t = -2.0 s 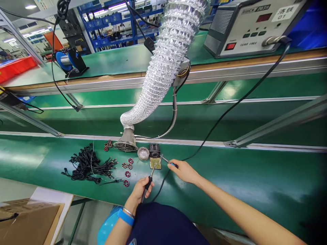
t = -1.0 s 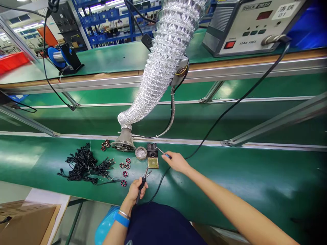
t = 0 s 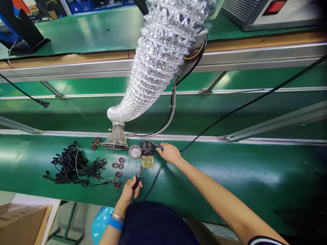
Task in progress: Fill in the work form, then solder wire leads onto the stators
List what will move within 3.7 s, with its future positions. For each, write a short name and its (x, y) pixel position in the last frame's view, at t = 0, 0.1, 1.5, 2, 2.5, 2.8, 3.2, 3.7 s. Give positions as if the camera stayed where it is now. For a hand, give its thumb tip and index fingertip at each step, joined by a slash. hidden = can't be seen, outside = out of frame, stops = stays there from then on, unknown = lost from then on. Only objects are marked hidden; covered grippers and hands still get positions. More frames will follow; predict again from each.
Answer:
soldering iron: (136, 184) (136, 183) (135, 187) (137, 188) (139, 186) (135, 186) (129, 185) (128, 184)
blue-handled pliers: (160, 148) (160, 145) (156, 170) (157, 171) (155, 174) (154, 176) (156, 186) (153, 178)
left hand: (136, 175)/(141, 186) (136, 175)/(141, 185) (134, 179)/(142, 186) (138, 182)/(141, 188) (140, 180)/(143, 184) (141, 181)/(140, 185) (131, 180)/(134, 183) (129, 181)/(133, 183)
right hand: (157, 149)/(161, 147) (157, 147)/(161, 145) (151, 171)/(150, 169) (153, 173)/(154, 174) (152, 176)/(154, 178) (151, 178)/(153, 179) (146, 181)/(150, 188) (145, 177)/(150, 181)

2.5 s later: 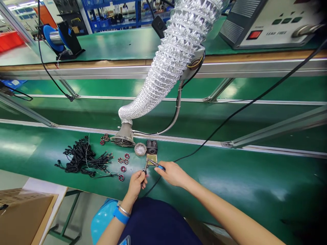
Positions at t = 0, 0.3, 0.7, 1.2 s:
soldering iron: (143, 177) (140, 177) (134, 176) (133, 175)
blue-handled pliers: (159, 167) (158, 169) (159, 182) (157, 172)
left hand: (145, 171)/(147, 177) (146, 173)/(144, 177) (136, 171)/(138, 176) (135, 172)/(138, 175)
right hand: (156, 167)/(158, 170) (155, 169)/(157, 172) (149, 176)/(153, 183) (149, 170)/(153, 175)

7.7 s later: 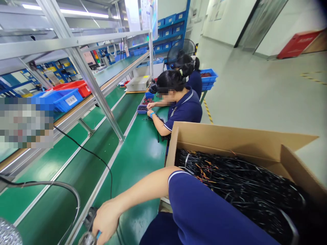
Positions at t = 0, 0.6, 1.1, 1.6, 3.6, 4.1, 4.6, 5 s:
right hand: outside/(103, 240) outside outside outside unknown

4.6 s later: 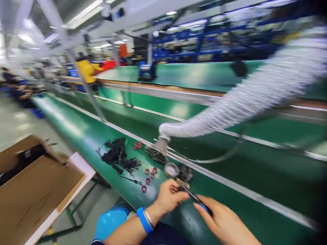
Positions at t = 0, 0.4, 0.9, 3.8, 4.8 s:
soldering iron: (176, 189) (183, 196) (187, 196) (186, 212) (196, 217)
blue-handled pliers: (200, 203) (210, 203) (213, 205) (257, 243) (261, 235)
left hand: (192, 196)/(182, 192) (191, 187)/(189, 194) (188, 186)/(191, 202) (185, 194)/(189, 200) (197, 199)/(196, 203)
right hand: (195, 205)/(190, 201) (204, 202)/(200, 202) (206, 204)/(200, 202) (250, 231)/(259, 233) (190, 202)/(195, 198)

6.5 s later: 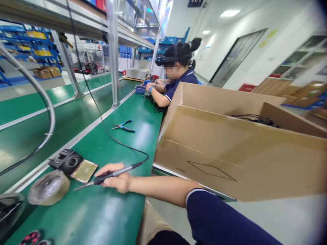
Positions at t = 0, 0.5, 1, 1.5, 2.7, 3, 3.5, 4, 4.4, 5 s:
soldering iron: (106, 177) (113, 191) (122, 208) (88, 243) outside outside outside outside outside outside

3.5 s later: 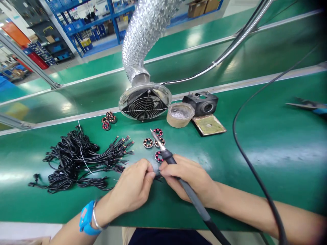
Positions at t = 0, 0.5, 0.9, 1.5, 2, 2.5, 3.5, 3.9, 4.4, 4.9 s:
soldering iron: (183, 182) (182, 177) (180, 180) (217, 183) (220, 191) (217, 191) (217, 191) (224, 188) (278, 110) (260, 120)
right hand: (168, 173)/(165, 176) (166, 171)/(162, 171) (165, 172)/(159, 172) (199, 176)/(192, 160) (194, 179)/(192, 177) (193, 181)/(189, 177) (194, 182)/(190, 180) (201, 177)/(199, 171) (244, 96)/(239, 87) (258, 94)/(235, 94)

